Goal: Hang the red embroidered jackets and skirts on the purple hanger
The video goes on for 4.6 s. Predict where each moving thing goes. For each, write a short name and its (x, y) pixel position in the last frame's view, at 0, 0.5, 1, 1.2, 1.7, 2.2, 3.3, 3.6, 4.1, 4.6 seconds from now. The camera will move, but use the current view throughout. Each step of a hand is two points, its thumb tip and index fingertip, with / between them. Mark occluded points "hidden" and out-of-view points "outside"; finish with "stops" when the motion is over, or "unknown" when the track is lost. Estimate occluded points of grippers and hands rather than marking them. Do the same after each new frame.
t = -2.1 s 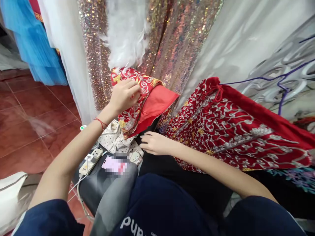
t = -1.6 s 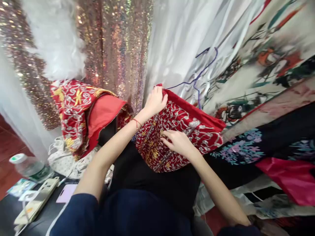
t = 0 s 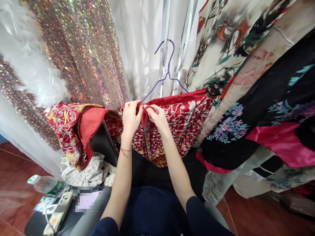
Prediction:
red embroidered skirt: (167, 126) (166, 125) (164, 126) (164, 126) (165, 127) (165, 124) (164, 123) (163, 123) (161, 127) (160, 125)
left hand: (142, 106)/(143, 101) (140, 110)/(143, 101) (139, 114)/(135, 109) (140, 116)/(140, 116) (140, 116)/(140, 117) (131, 128)/(132, 131) (137, 102)/(139, 107) (135, 101)/(133, 111) (130, 107)/(127, 107) (135, 106)/(135, 105)
right hand: (146, 107)/(145, 109) (144, 110)/(147, 110) (142, 110)/(145, 111) (142, 110)/(146, 112) (142, 111)/(146, 112) (140, 112)/(146, 114) (141, 136)/(145, 135) (155, 132)/(160, 132) (173, 131)/(176, 133) (139, 107)/(140, 111)

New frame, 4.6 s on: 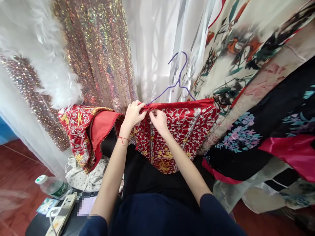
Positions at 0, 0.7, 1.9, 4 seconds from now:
red embroidered skirt: (172, 131) (175, 133) (169, 136) (178, 149)
left hand: (145, 111)/(145, 110) (145, 108)/(147, 108) (141, 106)/(141, 103) (154, 140)/(154, 140)
right hand: (149, 112)/(150, 116) (148, 122)/(149, 129) (200, 108)/(202, 102) (210, 147)/(221, 145)

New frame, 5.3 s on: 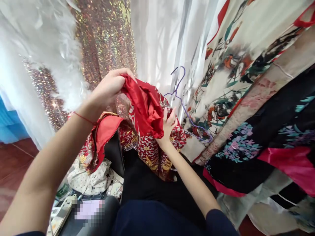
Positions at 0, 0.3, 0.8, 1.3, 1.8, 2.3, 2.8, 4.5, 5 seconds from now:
red embroidered skirt: (153, 125) (139, 122) (99, 112) (105, 135) (103, 138) (91, 141) (85, 128) (171, 148) (175, 145)
right hand: (151, 121)/(153, 106) (149, 106)/(146, 95) (105, 85)/(103, 77) (97, 145)/(83, 141) (97, 144)/(85, 141) (86, 144)/(67, 138) (89, 112)/(86, 103) (193, 156)/(194, 156) (215, 147)/(209, 147)

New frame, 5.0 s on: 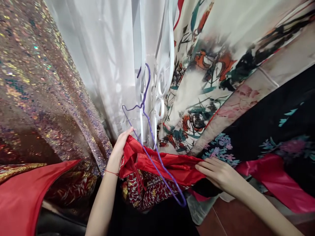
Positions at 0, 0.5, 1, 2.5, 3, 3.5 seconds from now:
red embroidered skirt: (157, 176) (154, 174) (153, 175) (141, 164) (139, 161) (139, 161)
purple wire hanger: (145, 131) (137, 126) (136, 130) (145, 121) stops
right hand: (203, 169)/(195, 169) (200, 167)/(192, 167) (176, 137)/(170, 138) (171, 137)/(167, 132) (170, 138)/(169, 132) (171, 135)/(170, 132)

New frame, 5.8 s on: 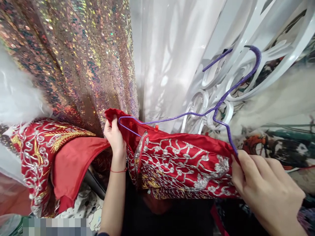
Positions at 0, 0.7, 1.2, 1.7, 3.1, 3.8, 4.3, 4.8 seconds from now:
red embroidered skirt: (180, 164) (190, 171) (197, 174) (191, 160) (187, 161) (195, 161) (192, 161) (192, 164)
purple wire hanger: (204, 121) (213, 125) (216, 113) stops
left hand: (113, 116)/(117, 116) (133, 134)/(135, 136) (149, 126)/(137, 136) (136, 111)/(136, 117) (159, 134)/(156, 117) (141, 128)/(145, 129) (131, 82)/(147, 91) (154, 125)/(147, 126)
right hand: (233, 155)/(235, 154) (243, 152)/(247, 155) (181, 148)/(183, 148) (190, 117)/(185, 121) (163, 118)/(155, 118) (167, 117)/(160, 120) (166, 117)/(159, 120) (165, 123)/(160, 118)

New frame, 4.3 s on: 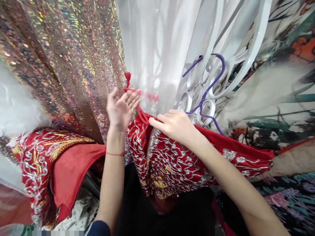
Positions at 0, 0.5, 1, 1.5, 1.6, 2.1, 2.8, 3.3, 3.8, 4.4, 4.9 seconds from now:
red embroidered skirt: (182, 157) (183, 161) (179, 161) (177, 156) (179, 155) (179, 160) (178, 159) (188, 151) (191, 153) (188, 153) (189, 152)
left hand: (122, 90)/(137, 97) (147, 127)/(142, 128) (145, 118)/(141, 121) (139, 113)/(139, 116) (141, 113)/(142, 112) (142, 119)/(143, 120) (162, 122)/(156, 123) (160, 123)/(155, 130) (160, 123)/(156, 131) (159, 126)/(155, 131) (159, 126)/(157, 131)
right hand: (157, 119)/(152, 122) (157, 124)/(152, 121) (175, 133)/(178, 128) (171, 117)/(168, 121) (170, 116)/(170, 122) (170, 119)/(167, 123) (168, 119)/(162, 116) (147, 164)/(148, 168) (150, 167)/(149, 168) (144, 168)/(145, 172) (144, 168)/(145, 172)

